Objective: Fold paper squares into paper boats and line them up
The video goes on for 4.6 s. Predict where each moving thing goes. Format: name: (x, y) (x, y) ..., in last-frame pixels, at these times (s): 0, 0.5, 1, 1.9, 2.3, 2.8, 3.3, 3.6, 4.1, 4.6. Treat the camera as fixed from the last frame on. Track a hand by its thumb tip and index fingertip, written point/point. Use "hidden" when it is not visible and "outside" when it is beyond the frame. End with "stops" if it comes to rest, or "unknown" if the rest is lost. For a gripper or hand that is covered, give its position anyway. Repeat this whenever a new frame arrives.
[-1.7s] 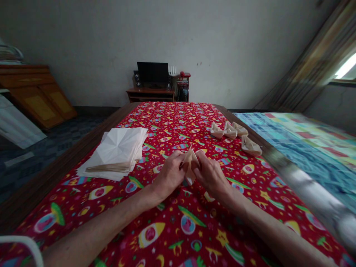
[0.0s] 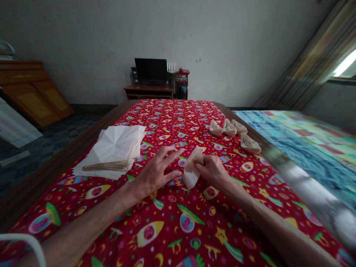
folded cream paper square: (192, 168) (194, 165) (195, 162) (188, 161) (188, 163) (187, 171) (186, 176) stops
left hand: (182, 172)/(186, 151) (188, 174)/(189, 176) (189, 179)/(189, 180) (188, 178)/(187, 178) (186, 180)/(186, 181) (185, 177)/(183, 170) (178, 172)/(186, 168) (175, 177)/(186, 167) (174, 178)/(186, 170) (173, 179)/(188, 170)
right hand: (198, 164)/(202, 171) (198, 163)/(202, 170) (199, 164)/(203, 170) (194, 162)/(195, 166) (193, 170)/(189, 155) (194, 175)/(194, 179) (197, 173)/(191, 171) (197, 178)/(190, 175) (198, 181)/(185, 175) (197, 180)/(189, 178)

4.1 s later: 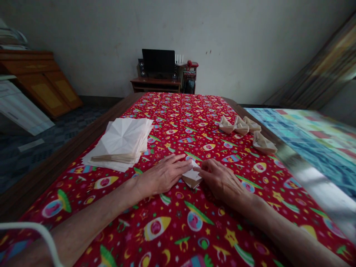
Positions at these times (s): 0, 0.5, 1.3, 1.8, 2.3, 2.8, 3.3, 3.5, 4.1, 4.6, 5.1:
left hand: (181, 174)/(194, 167) (181, 175)/(196, 167) (184, 177)/(186, 178) (183, 176)/(184, 173) (183, 176)/(185, 175) (184, 174)/(184, 175) (180, 170)/(181, 174) (181, 170)/(181, 174) (181, 170)/(180, 174) stops
right hand: (206, 179)/(193, 172) (205, 177)/(196, 175) (203, 179)/(199, 181) (202, 174)/(203, 180) (202, 178)/(203, 181) (200, 178)/(199, 182) (200, 175)/(201, 183) (199, 173)/(201, 181) (195, 170)/(196, 174) (194, 166)/(198, 172) (193, 166)/(199, 170)

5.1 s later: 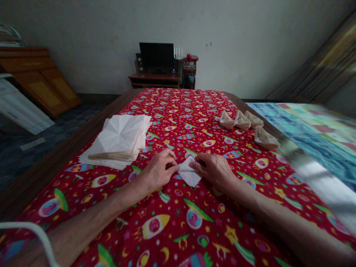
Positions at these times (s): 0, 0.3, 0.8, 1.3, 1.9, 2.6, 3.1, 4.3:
folded cream paper square: (190, 171) (190, 172) (190, 172) (192, 171) (191, 171) (191, 170) (197, 158) (200, 167)
left hand: (178, 166)/(177, 172) (182, 167)/(178, 171) (182, 164)/(189, 157) (186, 179)/(194, 168) (181, 175)/(188, 169) (183, 166)/(185, 150) (193, 159)/(202, 140) (194, 177)/(200, 166)
right hand: (193, 163)/(199, 167) (192, 163)/(199, 167) (192, 163)/(199, 166) (195, 163)/(196, 164) (217, 182)/(194, 174) (207, 173)/(199, 173) (199, 153)/(195, 156) (212, 165)/(208, 164)

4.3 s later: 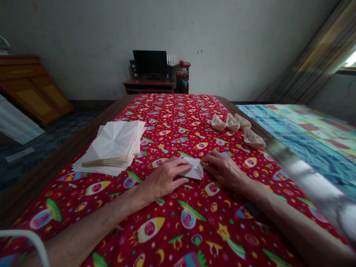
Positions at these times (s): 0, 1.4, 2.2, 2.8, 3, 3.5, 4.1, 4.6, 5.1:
folded cream paper square: (194, 168) (196, 165) (190, 161) (190, 165) (187, 165) (187, 169) (189, 172) (189, 174) (192, 180)
left hand: (188, 179)/(193, 167) (188, 170)/(193, 165) (185, 157)/(186, 162) (188, 156)/(185, 168) (187, 155)/(185, 162) (189, 158)/(192, 162) (191, 161)/(188, 171) (190, 159)/(189, 170) (193, 163)/(192, 172)
right hand: (205, 166)/(201, 166) (206, 166)/(204, 167) (198, 154)/(197, 157) (196, 157)/(194, 161) (195, 160)/(195, 167) (195, 161)/(194, 167) (196, 160)/(198, 161) (196, 160)/(196, 165) (195, 162)/(197, 167)

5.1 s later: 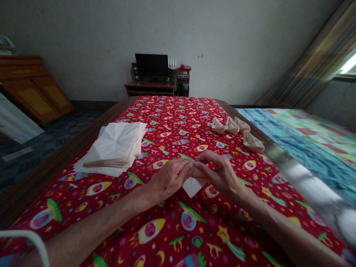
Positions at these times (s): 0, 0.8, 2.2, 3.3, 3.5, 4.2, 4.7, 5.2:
folded cream paper square: (193, 182) (193, 182) (187, 164) stops
left hand: (194, 165)/(192, 174) (194, 170)/(197, 172) (181, 163)/(182, 165) (180, 167)/(180, 171) (180, 165)/(179, 170) (182, 163)/(177, 167) (181, 162)/(178, 162) (184, 180)/(190, 167)

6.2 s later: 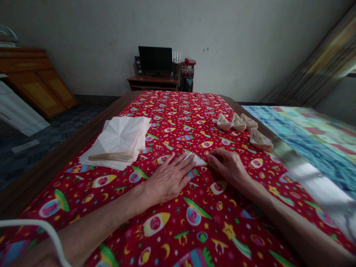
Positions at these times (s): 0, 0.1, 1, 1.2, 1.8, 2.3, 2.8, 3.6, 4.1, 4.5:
folded cream paper square: (196, 160) (197, 160) (195, 155) (194, 152) (191, 158) (192, 161) (191, 156) (190, 154) (191, 165) (189, 162)
left hand: (191, 178)/(198, 163) (191, 179)/(198, 163) (187, 173)/(189, 148) (184, 162)/(183, 142) (186, 157)/(184, 148) (185, 158)/(185, 159) (183, 153)/(185, 154) (182, 152)/(186, 153) (185, 171)/(186, 173) (182, 165)/(179, 169)
right hand: (208, 156)/(208, 161) (207, 161)/(207, 164) (206, 161)/(206, 162) (206, 157)/(207, 159) (206, 162)/(205, 164) (203, 163)/(200, 159) (201, 156)/(201, 159) (202, 158)/(197, 159) (201, 169)/(199, 172) (198, 162)/(199, 167)

